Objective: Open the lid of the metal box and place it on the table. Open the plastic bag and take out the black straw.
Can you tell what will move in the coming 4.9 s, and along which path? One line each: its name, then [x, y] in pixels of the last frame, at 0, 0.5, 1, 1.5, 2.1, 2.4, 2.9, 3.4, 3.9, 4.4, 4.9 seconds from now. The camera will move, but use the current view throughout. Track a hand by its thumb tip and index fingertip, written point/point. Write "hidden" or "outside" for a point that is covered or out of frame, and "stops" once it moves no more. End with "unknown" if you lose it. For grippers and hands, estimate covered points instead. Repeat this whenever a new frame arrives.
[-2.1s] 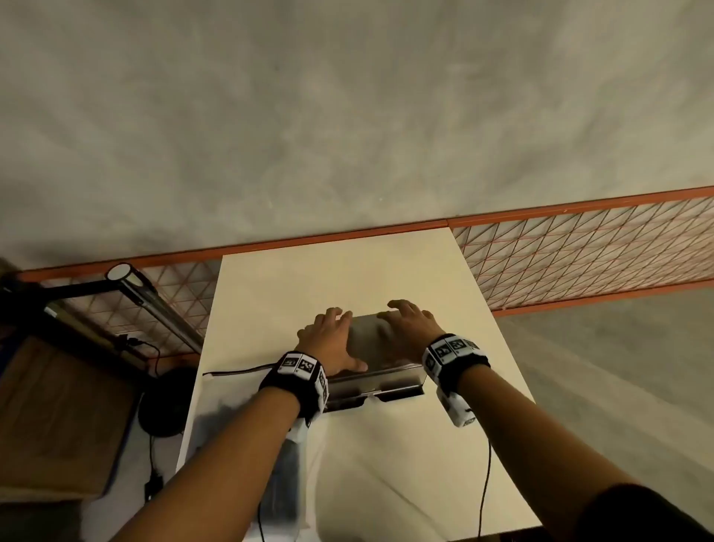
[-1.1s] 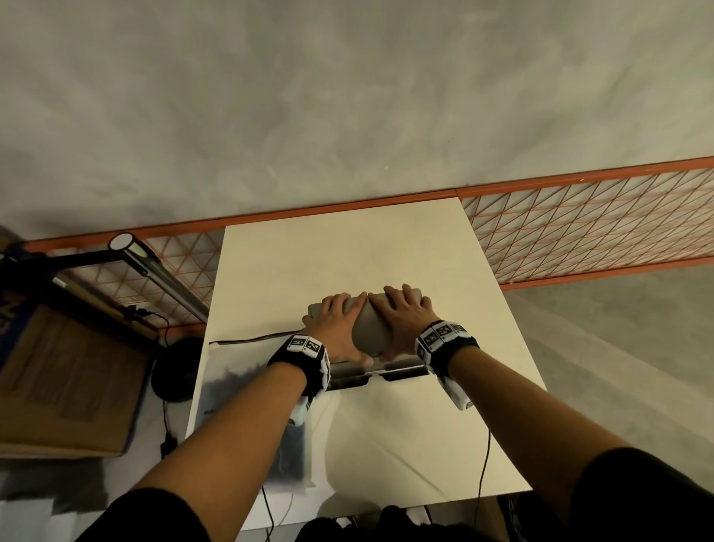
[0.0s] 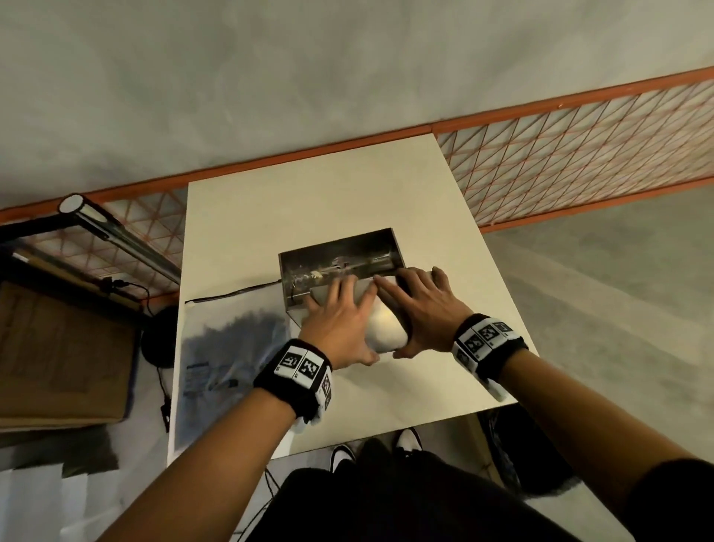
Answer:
curved metal lid: [374, 318] [426, 367] [462, 367] [460, 365] [470, 363] [476, 362] stops
translucent plastic zip bag: [232, 368] [232, 368] [232, 368] [232, 368] [232, 368] [232, 368] [232, 363] [233, 372] [236, 362] [265, 351] [283, 338]
bundle of black straws: [232, 378] [232, 378] [232, 378] [232, 378] [232, 378] [232, 378] [231, 375] [235, 381] [239, 373] [263, 367] [281, 352]
left hand: [379, 359]/[372, 285] [422, 409]/[418, 336] [460, 407]/[454, 339] [457, 405]/[451, 337] [395, 372]/[386, 355] [267, 365]/[270, 357] [199, 383]/[180, 382] [234, 372]/[228, 384] [239, 390]/[222, 367] [258, 366]/[246, 342] [252, 329]/[233, 301]
right hand: [392, 359]/[380, 277] [446, 410]/[425, 334] [490, 411]/[463, 335] [487, 406]/[462, 333] [419, 382]/[422, 348] [310, 381]/[322, 374] [257, 368]/[278, 367] [249, 375]/[263, 370] [252, 383]/[252, 354] [263, 359]/[272, 341] [310, 303]/[315, 294]

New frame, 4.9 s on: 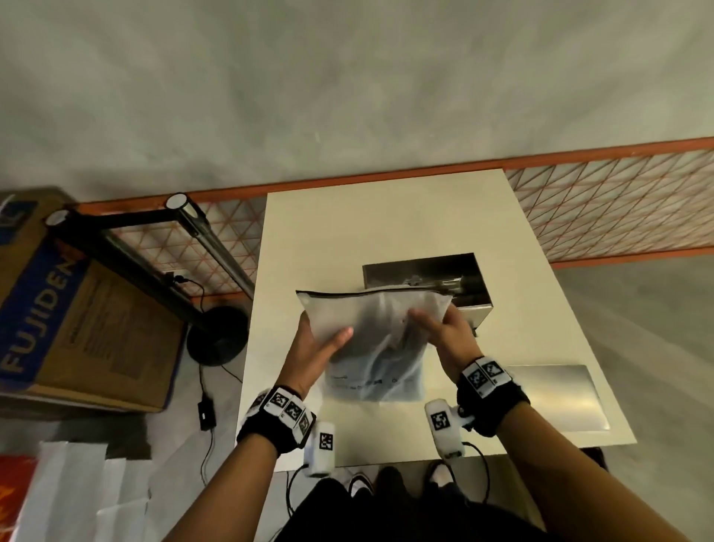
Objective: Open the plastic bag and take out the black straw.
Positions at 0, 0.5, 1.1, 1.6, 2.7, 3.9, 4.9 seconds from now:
translucent plastic zip bag: [375, 344] [384, 340] [393, 343] [405, 349] [416, 345] [405, 346] [396, 347]
bundle of black straws: [376, 356] [384, 349] [400, 354] [414, 358] [421, 352] [405, 351] [396, 348]
left hand: [349, 332]/[329, 304] [342, 316]/[321, 282] [419, 290]/[421, 278] [440, 287]/[439, 286] [448, 281]/[437, 287] [406, 287]/[398, 291] [358, 299]/[357, 302]
right hand: [408, 313]/[410, 305] [432, 279]/[429, 286] [441, 283]/[425, 291] [447, 283]/[424, 287] [453, 281]/[433, 289] [415, 285]/[416, 295] [399, 289]/[408, 299]

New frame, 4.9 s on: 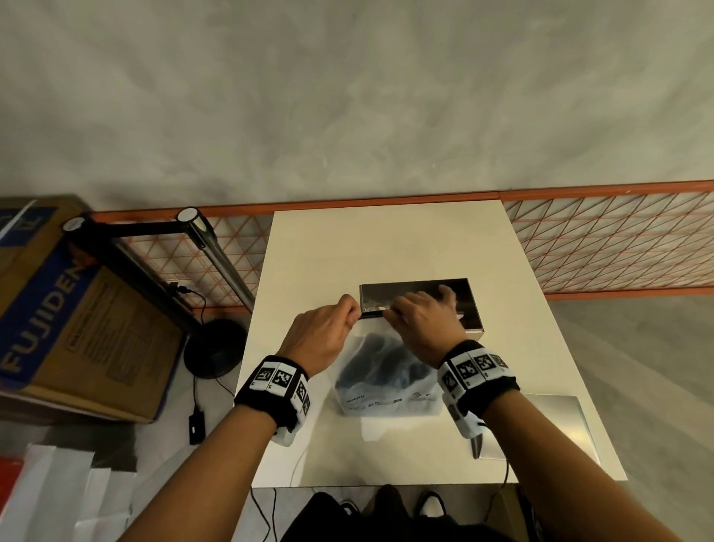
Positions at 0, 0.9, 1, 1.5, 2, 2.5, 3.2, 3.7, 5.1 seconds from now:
translucent plastic zip bag: [385, 365] [386, 368] [387, 367] [385, 368] [386, 368] [386, 362] [383, 357] [380, 352] [378, 381]
bundle of black straws: [385, 367] [386, 370] [387, 370] [383, 372] [383, 373] [384, 362] [382, 367] [373, 335] [373, 364]
left hand: [351, 316]/[350, 319] [333, 328]/[338, 319] [335, 329]/[340, 319] [334, 326]/[338, 319] [336, 327]/[339, 323] [333, 322]/[348, 322] [323, 318]/[328, 325] [322, 350]/[335, 320] [350, 341]/[356, 344]
right hand: [390, 309]/[399, 319] [388, 314]/[390, 320] [377, 321]/[381, 320] [365, 320]/[368, 322] [353, 326]/[349, 322] [387, 318]/[392, 318] [431, 312]/[434, 320] [420, 322]/[411, 317] [396, 342]/[390, 340]

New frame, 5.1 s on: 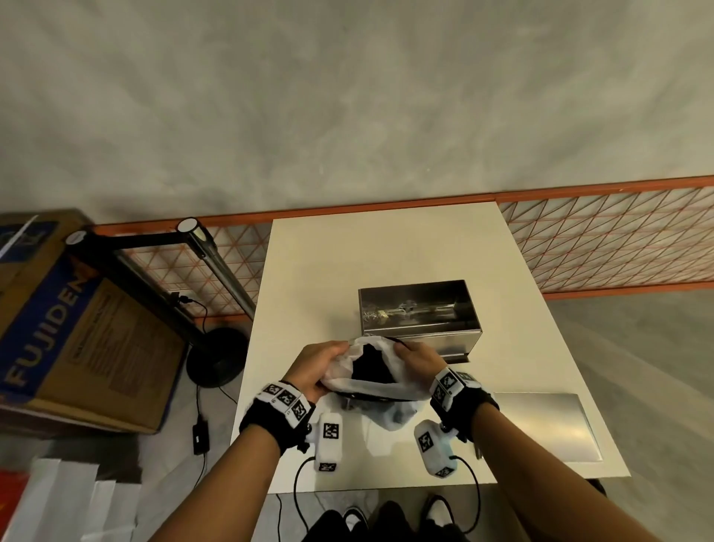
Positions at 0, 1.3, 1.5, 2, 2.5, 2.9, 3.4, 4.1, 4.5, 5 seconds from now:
translucent plastic zip bag: [379, 383] [380, 375] [381, 368] [377, 368] [375, 366] [376, 367] [373, 375] [372, 380] [374, 385] [385, 389]
bundle of black straws: [374, 367] [379, 351] [379, 344] [378, 339] [376, 343] [376, 341] [378, 350] [371, 355] [371, 359] [384, 366]
left hand: [350, 345]/[356, 347] [361, 347]/[343, 372] [361, 359]/[364, 365] [344, 380]/[359, 359] [365, 374]/[373, 379] [370, 370]/[376, 360] [369, 408]/[374, 387] [339, 371]/[319, 360] [342, 338]/[348, 338] [344, 345]/[352, 348]
right hand: [395, 345]/[389, 343] [404, 333]/[401, 345] [399, 332]/[406, 339] [406, 370]/[402, 357] [400, 348]/[402, 360] [399, 364]/[392, 358] [407, 371]/[407, 360] [411, 363]/[408, 365] [397, 350]/[389, 340] [408, 348]/[399, 347]

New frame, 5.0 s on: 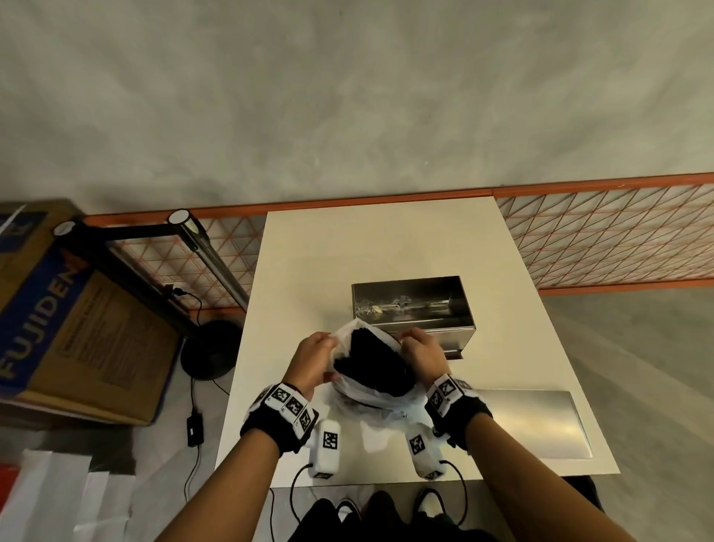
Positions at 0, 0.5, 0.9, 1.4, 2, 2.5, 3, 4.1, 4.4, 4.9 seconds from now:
translucent plastic zip bag: [376, 386] [380, 388] [380, 392] [379, 392] [377, 384] [375, 391] [380, 394] [388, 396] stops
bundle of black straws: [376, 363] [379, 378] [379, 381] [375, 377] [374, 352] [376, 357] [375, 358] [377, 356] [383, 362] [381, 361]
left hand: [336, 342]/[343, 344] [337, 362]/[346, 362] [355, 344]/[365, 347] [333, 346]/[344, 362] [340, 359]/[350, 351] [337, 377]/[325, 347] [385, 425]/[361, 376] [373, 411]/[361, 374] [390, 410]/[368, 373] [383, 414]/[363, 342]
right hand: [401, 344]/[392, 344] [391, 339]/[390, 354] [387, 340]/[391, 362] [396, 346]/[400, 358] [419, 373]/[409, 358] [430, 393]/[417, 363] [376, 395]/[390, 350] [392, 374]/[394, 354] [387, 388]/[394, 376] [402, 402]/[403, 378]

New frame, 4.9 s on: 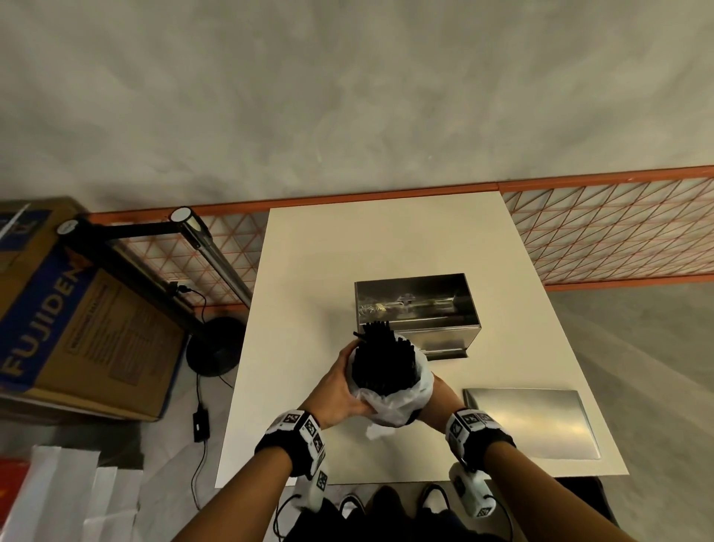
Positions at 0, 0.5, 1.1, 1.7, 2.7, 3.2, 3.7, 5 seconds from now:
translucent plastic zip bag: [393, 394] [404, 374] [451, 312] [449, 293] [443, 304] [444, 301] [447, 300] [422, 281]
bundle of black straws: [384, 360] [380, 348] [412, 288] [426, 295] [435, 304] [438, 301] [441, 302] [419, 287]
left hand: [386, 414]/[365, 341] [381, 394]/[374, 355] [417, 332]/[397, 276] [412, 306]/[402, 279] [384, 267]/[401, 284] [394, 275]/[402, 287] [364, 284]/[391, 287] [383, 279]/[396, 282]
right hand: [406, 401]/[406, 377] [399, 387]/[403, 351] [439, 330]/[449, 272] [418, 298]/[408, 261] [405, 320]/[402, 284] [402, 311]/[409, 288] [475, 269]/[487, 269] [438, 248]/[443, 228]

